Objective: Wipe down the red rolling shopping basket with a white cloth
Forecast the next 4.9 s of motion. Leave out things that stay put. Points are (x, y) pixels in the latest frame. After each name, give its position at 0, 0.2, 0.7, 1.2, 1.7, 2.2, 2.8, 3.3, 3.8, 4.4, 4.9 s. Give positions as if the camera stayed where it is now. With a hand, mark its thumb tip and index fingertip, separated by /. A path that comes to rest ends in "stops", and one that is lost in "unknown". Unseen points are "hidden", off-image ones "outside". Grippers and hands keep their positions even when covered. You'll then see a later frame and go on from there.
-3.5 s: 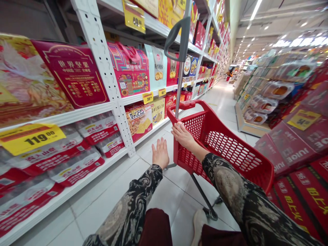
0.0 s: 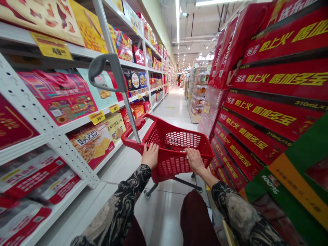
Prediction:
white cloth: (187, 156) (191, 155) (171, 155) (161, 146) hidden hidden hidden hidden hidden (167, 157) (175, 151)
left hand: (156, 155)/(159, 145) (158, 155)/(160, 146) (160, 156)/(161, 145) (158, 157)/(158, 145) (135, 140)/(126, 127) (132, 143)/(125, 129) (130, 158)/(125, 144) (132, 166)/(130, 150) (129, 157)/(125, 142) (134, 142)/(128, 132) unknown
right hand: (190, 157)/(185, 149) (194, 155)/(190, 148) (173, 155)/(168, 146) (163, 144)/(157, 137) (133, 125)/(126, 122) (131, 124)/(123, 119) (136, 152)/(130, 149) (142, 170)/(139, 169) (138, 163)/(133, 161) (173, 155)/(164, 148) (175, 153)/(174, 146)

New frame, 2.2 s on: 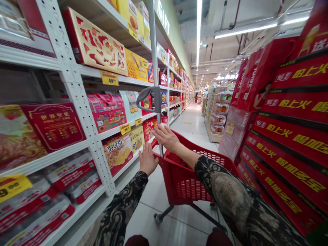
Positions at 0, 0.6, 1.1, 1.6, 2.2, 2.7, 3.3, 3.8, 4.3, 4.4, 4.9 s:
red rolling shopping basket: (194, 167) (193, 169) (192, 170) (186, 167) (187, 169) (189, 168) (192, 167) (189, 165) stops
white cloth: hidden hidden hidden hidden (186, 177) (195, 172) (188, 164) (180, 166) (188, 171) (187, 171) (184, 169)
left hand: (156, 157)/(151, 143) (151, 172)/(149, 156) (153, 181)/(152, 163) (150, 171)/(149, 155) (156, 156)/(152, 145) unknown
right hand: (158, 140)/(152, 135) (159, 166)/(153, 162) (160, 187)/(157, 185) (158, 179)/(153, 175) (192, 176)/(183, 167) (196, 175)/(195, 166) (196, 169)/(196, 164) (205, 183)/(203, 174) (207, 188)/(203, 176) stops

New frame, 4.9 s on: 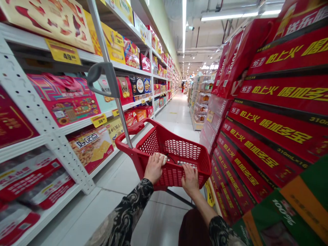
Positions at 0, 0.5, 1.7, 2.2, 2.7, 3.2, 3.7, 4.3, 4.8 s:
red rolling shopping basket: (167, 155) (167, 158) (149, 192) (142, 206) (143, 203) (143, 200) (143, 203) stops
white cloth: (163, 159) (161, 160) (144, 187) (133, 201) (132, 204) (168, 208) (161, 208) (153, 205) (144, 203)
left hand: (160, 166)/(163, 156) (163, 159)/(160, 161) (140, 192)/(143, 183) (128, 206)/(133, 200) (126, 207)/(132, 201) (163, 216)/(169, 203) (154, 214)/(162, 202) (145, 214)/(153, 199) (134, 208)/(144, 197)
right hand: (185, 176)/(182, 165) (185, 179)/(182, 167) (181, 212)/(176, 191) unknown

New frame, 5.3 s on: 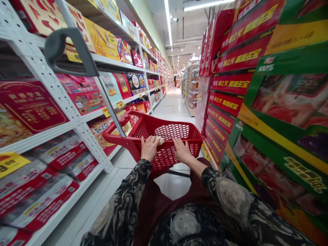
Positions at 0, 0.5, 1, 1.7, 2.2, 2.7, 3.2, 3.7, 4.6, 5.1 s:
red rolling shopping basket: (160, 141) (161, 140) (161, 141) (161, 143) (165, 142) (169, 142) stops
white cloth: (160, 141) (150, 138) (147, 137) (146, 136) (154, 136) (151, 135) (147, 129) (125, 80) (136, 118) (135, 118)
left hand: (156, 143)/(161, 139) (146, 142)/(150, 137) (142, 139)/(146, 135) (141, 139)/(145, 134) (152, 138)/(154, 137) (149, 139)/(153, 135) (143, 132)/(149, 128) (125, 91)/(127, 82) (138, 127)/(141, 118) (136, 127)/(140, 122)
right hand: (176, 151)/(173, 140) (178, 150)/(176, 139) (178, 150)/(175, 139) (180, 149)/(176, 138) (182, 146)/(181, 136) (171, 148)/(168, 135) (172, 149)/(171, 135) stops

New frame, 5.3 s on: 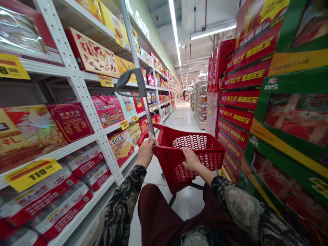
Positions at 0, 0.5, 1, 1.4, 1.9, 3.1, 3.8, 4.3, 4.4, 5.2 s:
red rolling shopping basket: (183, 154) (182, 154) (185, 149) (186, 147) (185, 147) (186, 151) (186, 151) (186, 151) (186, 150) (175, 150)
white cloth: (153, 140) (155, 141) (169, 138) (178, 143) (168, 138) (165, 143) (163, 144) (164, 145) (164, 145) (170, 145)
left hand: (153, 144)/(156, 143) (152, 145)/(157, 144) (167, 144)/(171, 143) (173, 148)/(177, 147) (165, 143)/(168, 141) (165, 146)/(165, 146) (163, 145)/(160, 146) (164, 146)/(160, 145) (164, 146)/(160, 146) (170, 147)/(167, 146)
right hand: (185, 161)/(182, 148) (186, 159)/(182, 147) (179, 153)/(179, 141) (177, 149)/(175, 140) (175, 149)/(173, 139) (176, 156)/(172, 144) (176, 158)/(172, 144) (176, 160)/(172, 145) (177, 160)/(171, 145) (176, 153)/(173, 141)

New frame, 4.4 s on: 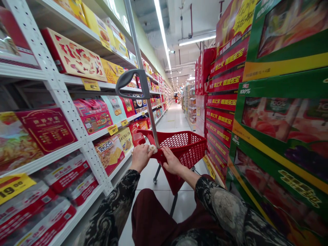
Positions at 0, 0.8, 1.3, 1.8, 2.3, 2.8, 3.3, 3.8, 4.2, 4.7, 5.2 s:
red rolling shopping basket: (175, 153) (164, 154) (154, 154) (148, 155) (141, 157) (147, 156) (149, 156) (151, 157) (160, 155) (164, 155) (163, 154)
white cloth: (153, 149) (159, 149) (168, 147) (166, 145) (159, 143) (158, 144) (151, 144) (141, 144) (154, 142) (146, 144) hidden
left hand: (153, 150)/(149, 150) (158, 151)/(155, 150) (167, 149)/(166, 149) (163, 146)/(165, 143) (156, 145)/(159, 141) (155, 147)/(156, 144) (148, 148)/(149, 145) (139, 148)/(140, 146) (152, 148)/(153, 144) (144, 145)/(145, 148) (166, 145)/(170, 139)
right hand: (166, 164)/(161, 148) (166, 156)/(162, 145) (169, 155)/(167, 145) (162, 155)/(163, 147) (156, 155)/(158, 146) (172, 149)/(171, 135) (167, 147)/(164, 139) (171, 144)/(169, 138) (172, 140)/(170, 140) (177, 138)/(175, 139) (166, 144)/(163, 134)

